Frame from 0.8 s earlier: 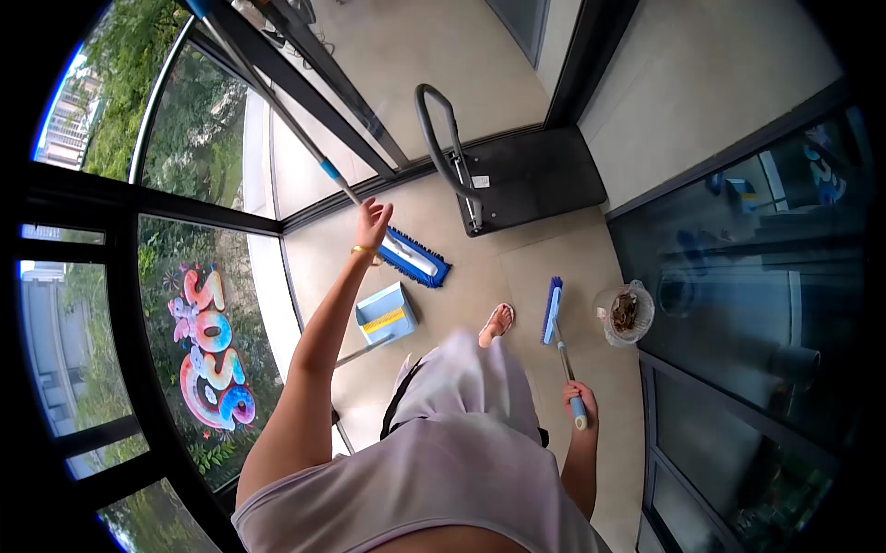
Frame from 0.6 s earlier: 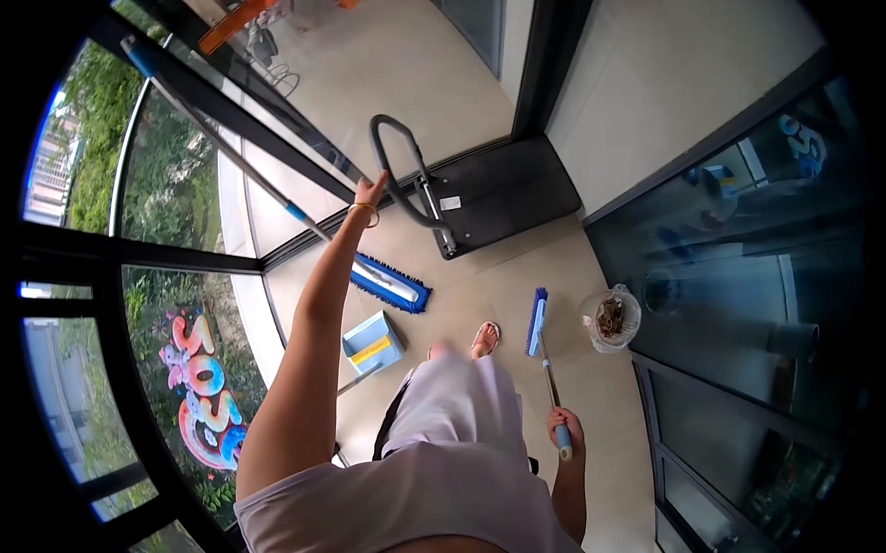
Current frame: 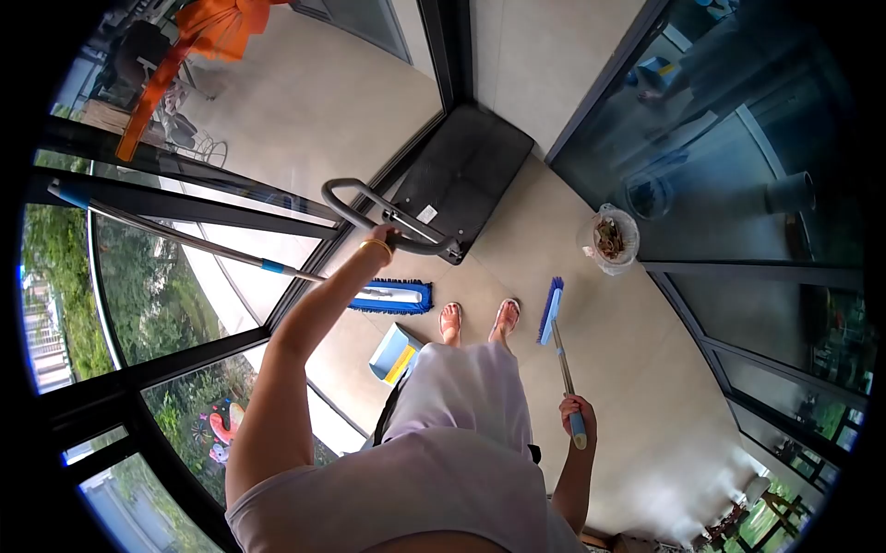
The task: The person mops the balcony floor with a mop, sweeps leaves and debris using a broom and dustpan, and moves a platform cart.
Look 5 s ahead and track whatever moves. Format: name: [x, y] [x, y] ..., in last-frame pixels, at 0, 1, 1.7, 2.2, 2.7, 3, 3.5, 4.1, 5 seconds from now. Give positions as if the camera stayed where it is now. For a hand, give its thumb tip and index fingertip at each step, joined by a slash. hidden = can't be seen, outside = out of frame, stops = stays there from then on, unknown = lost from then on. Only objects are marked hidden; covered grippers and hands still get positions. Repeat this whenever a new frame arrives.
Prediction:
black platform cart: [454, 185] [512, 257] [520, 273] [527, 264] [519, 254] stops
blue broom with metal handle: [559, 346] [630, 388] [656, 391] [625, 420] [627, 414] [625, 416] [584, 425] [430, 456] [145, 475]
light blue long-handled dustpan: [397, 358] [397, 358] [397, 358] [397, 358] [397, 358] [397, 358] [397, 358] [391, 371] [291, 380]
left hand: [390, 222]/[391, 225] [564, 384]/[560, 372] [608, 407]/[602, 401] [634, 378]/[627, 374] [638, 368]/[629, 362] [624, 376]/[623, 358] [530, 400]/[525, 389] [369, 450]/[362, 440] [135, 404]/[143, 397]
right hand: [572, 393]/[573, 398] [647, 456]/[637, 447] [663, 461]/[655, 447] [634, 473]/[624, 464] [635, 457]/[627, 452] [639, 455]/[627, 449] [611, 458]/[608, 453] [481, 485]/[478, 489] [95, 457]/[101, 449]

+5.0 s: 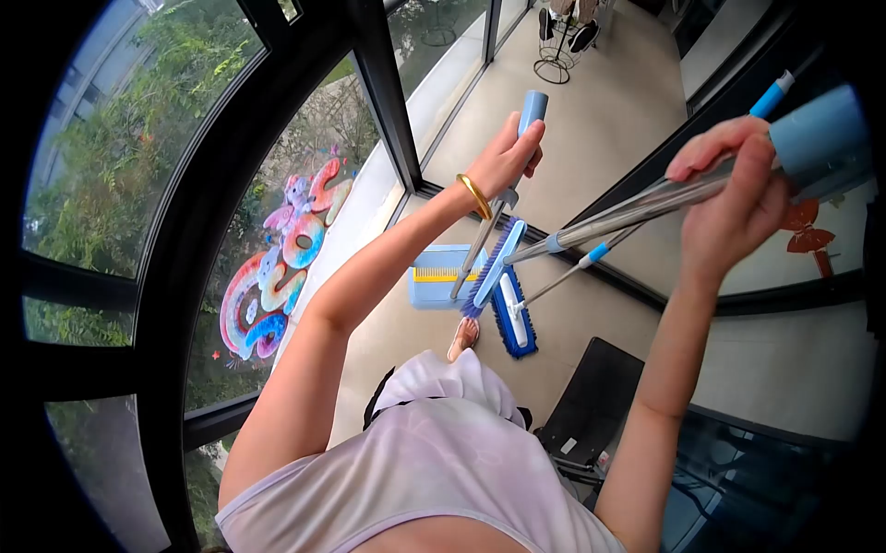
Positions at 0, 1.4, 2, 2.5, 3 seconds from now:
blue broom with metal handle: [568, 239] outside [677, 13] [693, 25] [694, 25]
light blue long-handled dustpan: [446, 275] [580, 93] [654, 79] [677, 73] [682, 66]
left hand: [540, 126]/[534, 139] outside/[655, 6] [694, 11]/[700, 20] [637, 13]/[635, 16] [628, 22]/[627, 24]
right hand: [755, 144]/[721, 153] outside [691, 2]/[695, 9] [709, 22]/[712, 26] [705, 24]/[707, 28]

